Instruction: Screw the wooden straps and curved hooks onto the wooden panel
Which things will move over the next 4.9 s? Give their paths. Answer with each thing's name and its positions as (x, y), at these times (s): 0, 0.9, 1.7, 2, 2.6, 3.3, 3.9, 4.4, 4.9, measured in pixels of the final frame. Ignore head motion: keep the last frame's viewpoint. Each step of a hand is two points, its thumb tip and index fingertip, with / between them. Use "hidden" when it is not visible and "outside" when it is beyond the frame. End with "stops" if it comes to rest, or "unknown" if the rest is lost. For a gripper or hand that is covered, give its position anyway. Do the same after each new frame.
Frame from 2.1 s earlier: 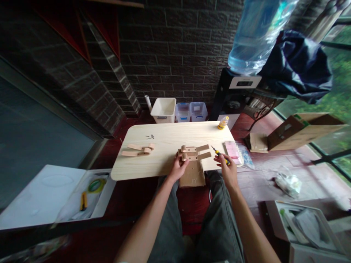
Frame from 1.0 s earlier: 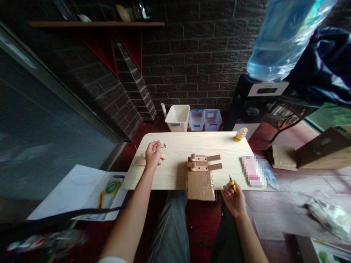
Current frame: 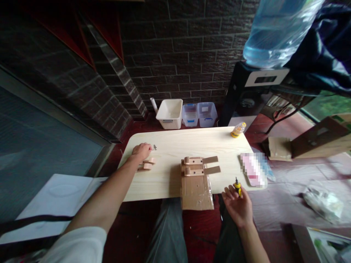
yellow and black screwdriver: (238, 188) (237, 193) (230, 195) (244, 201) (249, 193) (239, 161) (233, 153) stops
small metal screw: hidden (177, 158) (173, 177) (166, 177) (188, 183) hidden hidden hidden hidden
left hand: (153, 151)/(152, 147) (176, 160)/(177, 157) (172, 182)/(175, 175) (163, 184)/(167, 174) (185, 186)/(189, 181) (203, 171)/(205, 173) (204, 171)/(205, 172) (204, 172)/(205, 175) (203, 172)/(204, 175)
right hand: (239, 185)/(239, 191) (240, 194)/(238, 197) (237, 195)/(230, 192) (253, 204)/(246, 200) (255, 196)/(250, 193) (242, 158)/(239, 158) (236, 155)/(235, 153) stops

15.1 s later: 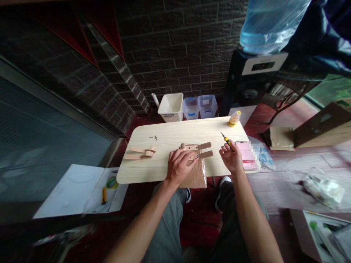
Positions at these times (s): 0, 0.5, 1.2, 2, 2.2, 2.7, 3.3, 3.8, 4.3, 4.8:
yellow and black screwdriver: (228, 141) (230, 143) (229, 142) (230, 143) (229, 142) (221, 132) (222, 135) stops
brown cardboard panel with two wooden hooks: (192, 167) (193, 165) (192, 165) (189, 159) (188, 155) (195, 145) stops
left hand: (197, 159)/(196, 156) (195, 168)/(194, 167) (199, 169)/(200, 167) (189, 177)/(193, 162) (179, 168)/(187, 158) (189, 156)/(194, 146) (197, 148)/(202, 146) (196, 146)/(197, 141) (195, 157)/(198, 138) (207, 162)/(199, 137)
right hand: (231, 142)/(230, 141) (234, 143)/(233, 143) (233, 143)/(231, 143) (233, 141)/(233, 141) (232, 139)/(231, 140) (220, 130)/(222, 131) (224, 130)/(222, 134) (223, 132)/(220, 135) stops

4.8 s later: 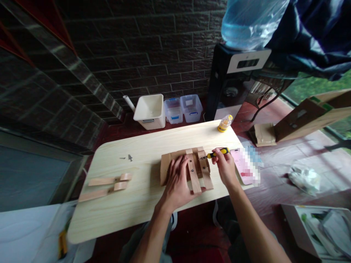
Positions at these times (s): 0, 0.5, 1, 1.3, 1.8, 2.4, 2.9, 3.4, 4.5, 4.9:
yellow and black screwdriver: (216, 153) (216, 153) (216, 154) (216, 154) (215, 154) (214, 154) (210, 156) (210, 159) (207, 159) (208, 160)
left hand: (203, 190)/(190, 158) (208, 195)/(192, 159) (207, 192)/(193, 160) (206, 192)/(192, 160) (191, 172)/(193, 166) (192, 171)/(195, 169) (191, 171)/(194, 170) (185, 168)/(188, 165) stops
right hand: (216, 149)/(214, 152) (218, 148)/(215, 152) (218, 149)/(216, 152) (217, 149)/(215, 152) (215, 149)/(213, 153) (215, 150)/(213, 154) (210, 151)/(210, 155) (207, 153)/(208, 159) stops

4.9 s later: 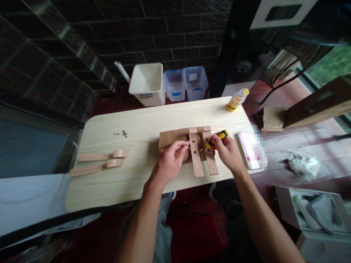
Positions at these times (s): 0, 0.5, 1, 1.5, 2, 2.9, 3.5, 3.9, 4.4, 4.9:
yellow and black screwdriver: (214, 141) (220, 139) (239, 134) (236, 126) (233, 127) stops
small metal screw: (189, 147) (189, 146) (192, 147) (192, 145) (194, 148) (196, 151) stops
left hand: (187, 148)/(189, 146) (187, 148)/(188, 145) (191, 150)/(193, 147) (189, 148)/(192, 145) (192, 150)/(195, 148) (193, 153)/(197, 152) (192, 152)/(203, 149) (193, 153)/(198, 152) stops
right hand: (213, 134)/(211, 142) (219, 130)/(219, 139) (247, 122)/(242, 133) (239, 124)/(240, 126) (234, 126)/(237, 127) (234, 126)/(236, 127) stops

